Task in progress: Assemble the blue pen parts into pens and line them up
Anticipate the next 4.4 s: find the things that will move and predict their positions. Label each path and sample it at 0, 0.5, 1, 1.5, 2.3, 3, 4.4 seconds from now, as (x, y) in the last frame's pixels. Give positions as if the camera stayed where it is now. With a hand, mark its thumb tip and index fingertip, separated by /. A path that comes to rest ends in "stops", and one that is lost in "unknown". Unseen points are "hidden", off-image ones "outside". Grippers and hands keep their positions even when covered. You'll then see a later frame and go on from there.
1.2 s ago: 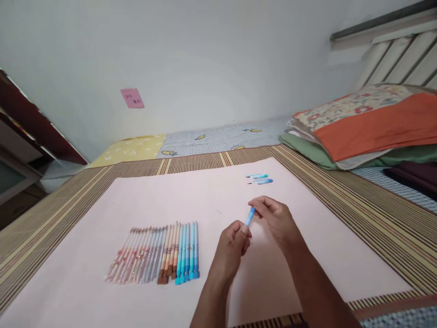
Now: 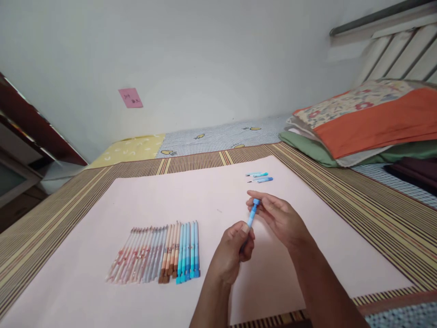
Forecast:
blue pen upper barrel with dark blue topper: (253, 210) (254, 210) (246, 208) (248, 204) (246, 206) (242, 202) (243, 201)
light blue pen lower barrel: (246, 234) (245, 237) (240, 237) (240, 228) (237, 229) (234, 225) (233, 227)
left hand: (249, 222)/(252, 238) (248, 223)/(252, 238) (242, 220)/(247, 231) (243, 223)/(235, 217) (239, 226)/(236, 221) (240, 222)/(240, 225) (238, 221)/(239, 224)
right hand: (261, 197)/(249, 195) (259, 199)/(251, 191) (244, 219)/(238, 219) (238, 218)/(241, 217) (235, 219)/(238, 223) (239, 211)/(233, 211) (235, 213)/(236, 216)

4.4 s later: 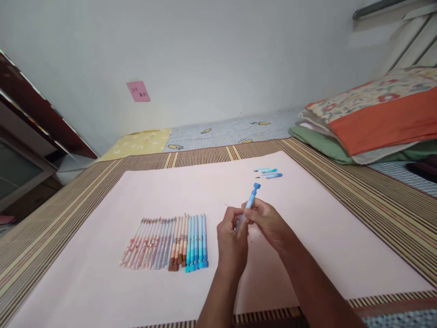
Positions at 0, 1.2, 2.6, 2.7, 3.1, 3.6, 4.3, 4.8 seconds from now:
blue pen upper barrel with dark blue topper: (253, 195) (254, 196) (244, 198) (244, 198) (244, 199) (244, 199) (239, 201) (241, 204)
light blue pen lower barrel: (242, 220) (248, 225) (243, 233) (241, 235) (240, 234) (239, 226) (239, 229) (239, 232)
left hand: (247, 215)/(248, 218) (252, 217)/(245, 213) (250, 216)/(240, 200) (248, 217)/(238, 199) (246, 218)/(241, 200) (245, 217)/(240, 206) (240, 210)/(238, 219) (241, 210)/(246, 225)
right hand: (244, 207)/(245, 210) (251, 207)/(243, 207) (242, 206)/(242, 215) (240, 208)/(242, 216) (241, 207)/(239, 216) (237, 211)/(244, 219) (236, 228)/(243, 221) (244, 205)/(236, 209)

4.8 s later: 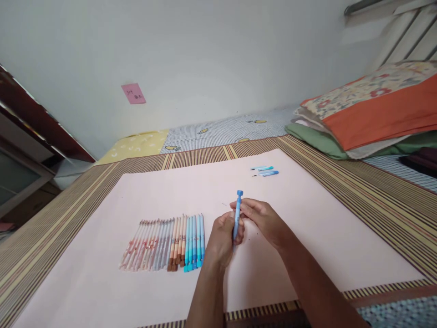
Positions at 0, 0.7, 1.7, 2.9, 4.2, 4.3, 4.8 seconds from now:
blue pen upper barrel with dark blue topper: (238, 203) (225, 197) (230, 166) (230, 166) (226, 169) (227, 171) (227, 200)
light blue pen lower barrel: (236, 231) (228, 230) (225, 225) (219, 217) (205, 220) (204, 221) (206, 212)
white pen refill: hidden hidden (225, 207) (216, 200) (200, 201) (200, 202) (204, 203)
left hand: (236, 209)/(243, 223) (230, 215)/(227, 207) (227, 222)/(235, 215) (220, 204)/(223, 199) (204, 206)/(207, 202) (204, 206)/(207, 202) (215, 203)/(216, 204)
right hand: (239, 204)/(232, 208) (239, 209)/(237, 207) (246, 205)/(244, 204) (249, 170)/(249, 164) (232, 167)/(230, 168) (232, 169)/(230, 170) (229, 199)/(232, 199)

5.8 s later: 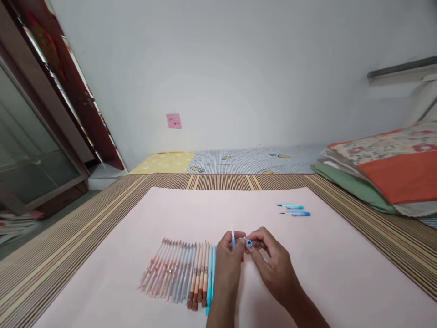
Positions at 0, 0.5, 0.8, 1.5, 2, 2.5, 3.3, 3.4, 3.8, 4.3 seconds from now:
blue pen upper barrel with dark blue topper: (249, 243) (259, 234) (278, 237) (258, 237) (261, 241) (266, 241) (279, 252) stops
light blue pen lower barrel: (234, 244) (231, 244) (231, 243) (233, 243) (238, 247) (243, 257) (259, 250) (261, 248) (256, 249) (254, 241)
white pen refill: (232, 231) (231, 230) (229, 231) (230, 234) (237, 233) (235, 232) (266, 235) (269, 234) (273, 235) (278, 232)
left hand: (247, 238)/(245, 237) (244, 239)/(242, 235) (244, 237)/(241, 235) (248, 237)/(245, 237) (253, 243)/(251, 241) (239, 230)/(249, 237) (272, 254)/(261, 241) (270, 252)/(264, 248) (267, 246)/(264, 246) (262, 242)/(258, 238)
right hand: (250, 243)/(248, 244) (263, 234)/(261, 232) (272, 235)/(273, 237) (267, 235)/(264, 235) (260, 240)/(259, 243) (265, 242)/(266, 245) (263, 240)/(269, 251) (265, 237)/(269, 247) (268, 235)/(266, 242) (272, 232)/(268, 236)

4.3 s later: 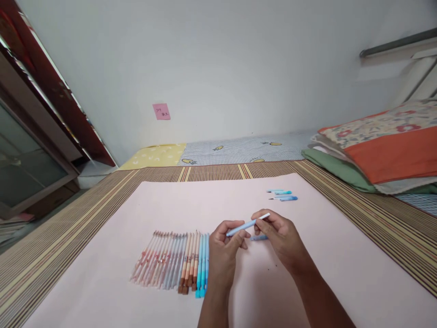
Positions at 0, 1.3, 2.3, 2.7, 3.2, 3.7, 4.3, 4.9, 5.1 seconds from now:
light blue pen lower barrel: (240, 229) (241, 230) (225, 231) (220, 231) (221, 233) (222, 235) (223, 234) (245, 239) (242, 237)
white pen refill: (262, 218) (263, 219) (228, 208) (222, 208) (221, 212) (226, 216) (227, 214) (258, 229) (260, 228)
left hand: (246, 229)/(243, 225) (238, 222)/(246, 241) (223, 220)/(229, 220) (220, 221)/(221, 220) (220, 220)/(225, 222) (225, 221)/(229, 225) (227, 224)/(228, 224) (250, 243)/(246, 240) (246, 239)/(242, 236)
right hand: (256, 219)/(253, 222) (252, 220)/(252, 226) (273, 210)/(270, 209) (256, 210)/(252, 213) (260, 219)/(256, 221) (240, 226)/(239, 229) (244, 225)/(242, 228) (263, 221)/(258, 226) (269, 218)/(264, 224)

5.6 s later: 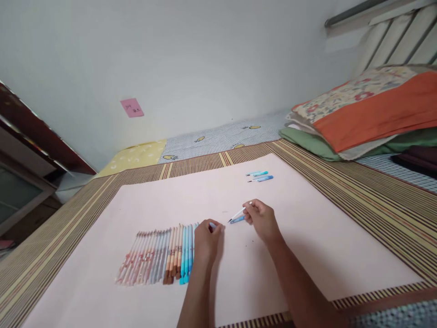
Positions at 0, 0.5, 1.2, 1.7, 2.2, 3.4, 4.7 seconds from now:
light blue pen lower barrel: (212, 226) (209, 222) (184, 220) (196, 217) (216, 217) (226, 224) (226, 236)
white pen refill: (240, 212) (239, 214) hidden hidden (244, 208) (244, 208) (230, 219)
tiny metal pen spring: hidden (222, 236) (222, 236) (223, 232) (225, 210) hidden hidden
left hand: (222, 225)/(219, 228) (217, 223)/(216, 226) (179, 215)/(179, 220) (192, 214)/(192, 219) (213, 217)/(212, 221) (228, 224)/(229, 225) (230, 224)/(232, 224)
right hand: (244, 202)/(245, 209) (243, 204)/(244, 211) (222, 236)/(219, 239) (232, 235)/(225, 236) (229, 206)/(228, 208) (260, 191)/(248, 202) (230, 210)/(231, 218)

